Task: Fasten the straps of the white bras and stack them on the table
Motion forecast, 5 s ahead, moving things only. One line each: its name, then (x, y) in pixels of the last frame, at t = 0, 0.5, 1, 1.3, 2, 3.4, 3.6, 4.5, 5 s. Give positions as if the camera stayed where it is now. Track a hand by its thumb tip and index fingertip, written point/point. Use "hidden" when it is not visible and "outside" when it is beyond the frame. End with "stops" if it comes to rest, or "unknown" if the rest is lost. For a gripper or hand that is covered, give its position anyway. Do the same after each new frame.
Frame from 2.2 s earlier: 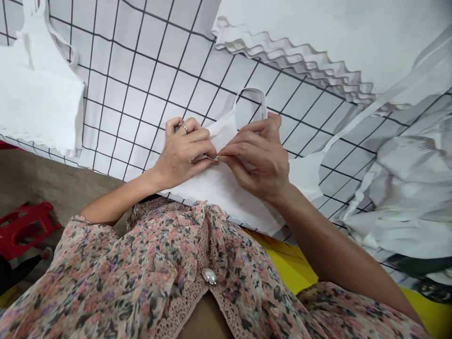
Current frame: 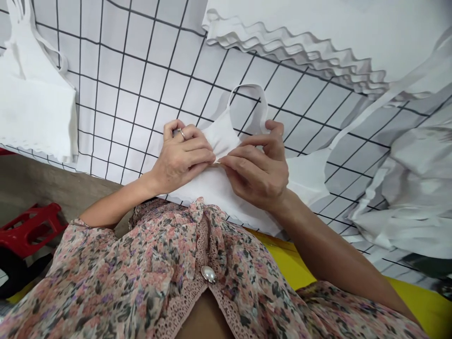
white bra with thin straps: (233, 193) (238, 193) (240, 190) (240, 186) (242, 186) (253, 196) (255, 193) (222, 169) (229, 179)
left hand: (215, 158)/(208, 164) (208, 153)/(208, 158) (214, 155)/(210, 155) (212, 152)/(207, 153) (204, 155)/(202, 133) (302, 109)/(327, 98) (407, 10)/(419, 1) (359, 172)/(367, 195) (390, 206)/(376, 206)
right hand: (222, 160)/(219, 168) (223, 151)/(221, 162) (216, 145)/(217, 153) (210, 141)/(222, 147) (214, 186)/(240, 157) outside outside (301, 200)/(273, 194) (299, 225)/(287, 212)

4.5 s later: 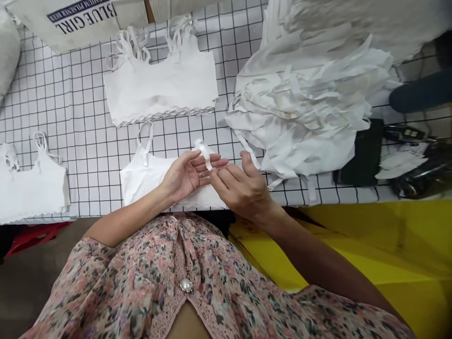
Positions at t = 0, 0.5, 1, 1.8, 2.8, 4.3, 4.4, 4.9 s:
white bra with thin straps: (173, 183) (174, 186) (173, 181) (173, 183) (177, 188) (186, 199) stops
left hand: (205, 151)/(221, 159) (225, 159)/(234, 162) (203, 162)/(215, 170) unknown
right hand: (211, 178)/(204, 183) (205, 190)/(212, 190) (203, 219)/(222, 222) (199, 189)/(207, 189) (201, 159)/(207, 158) (192, 172)/(194, 176) (194, 174)/(195, 178) (202, 173)/(198, 177)

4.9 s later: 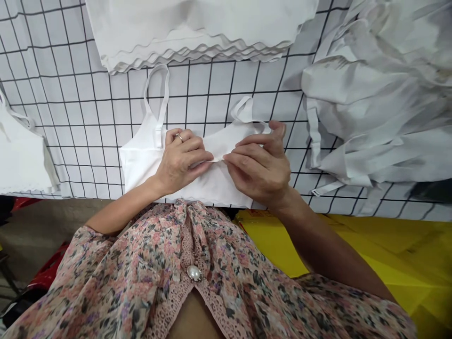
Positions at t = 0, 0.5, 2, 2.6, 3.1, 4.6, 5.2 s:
left hand: (210, 157)/(209, 161) (210, 156)/(211, 159) (209, 154)/(207, 159) (210, 151)/(205, 157) (206, 148)/(207, 151) (208, 150)/(207, 148) (211, 152)/(209, 151)
right hand: (227, 159)/(221, 165) (223, 161)/(219, 165) (224, 149)/(225, 161) (219, 146)/(218, 158) (215, 150)/(213, 155) (215, 124)/(205, 134) (216, 144)/(219, 151)

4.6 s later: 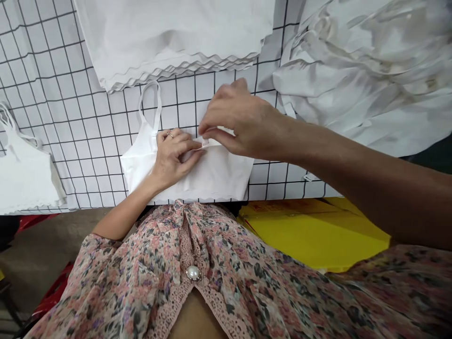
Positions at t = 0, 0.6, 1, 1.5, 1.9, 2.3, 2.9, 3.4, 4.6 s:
left hand: (204, 151)/(203, 150) (206, 152)/(205, 152) (208, 155)/(204, 155) (209, 155)/(202, 157) (209, 156)/(205, 158) (211, 156)/(203, 158) (211, 157)/(201, 160) (203, 162)/(192, 152) (162, 173)/(156, 147)
right hand: (207, 127)/(199, 137) (210, 144)/(214, 151) (207, 135)/(198, 134) (202, 147)/(203, 155) (210, 145)/(213, 156) (208, 133)/(204, 139) (215, 155)/(215, 156) (240, 126)/(239, 128) (236, 152)/(237, 133)

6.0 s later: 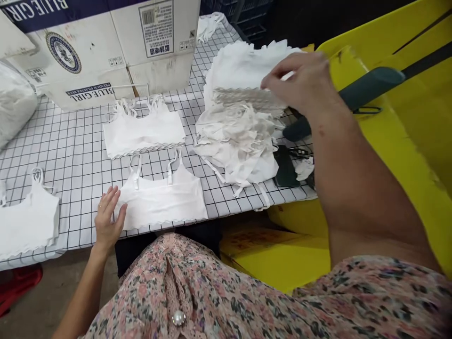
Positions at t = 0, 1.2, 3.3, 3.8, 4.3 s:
white bra with thin straps: (247, 68) (208, 107) (277, 92) (239, 154) (164, 182)
left hand: (126, 205)/(122, 190) (195, 141)/(197, 124) (186, 174)/(193, 134) (160, 174)/(152, 161) unknown
right hand: (253, 90)/(255, 93) (220, 31)/(234, 42) unknown

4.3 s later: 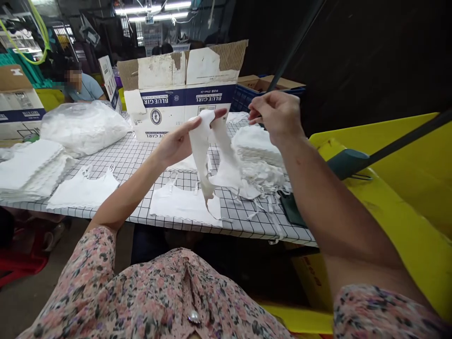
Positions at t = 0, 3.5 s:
white bra with thin straps: (210, 151) (211, 133)
left hand: (209, 113)/(222, 119) (171, 117)/(164, 120)

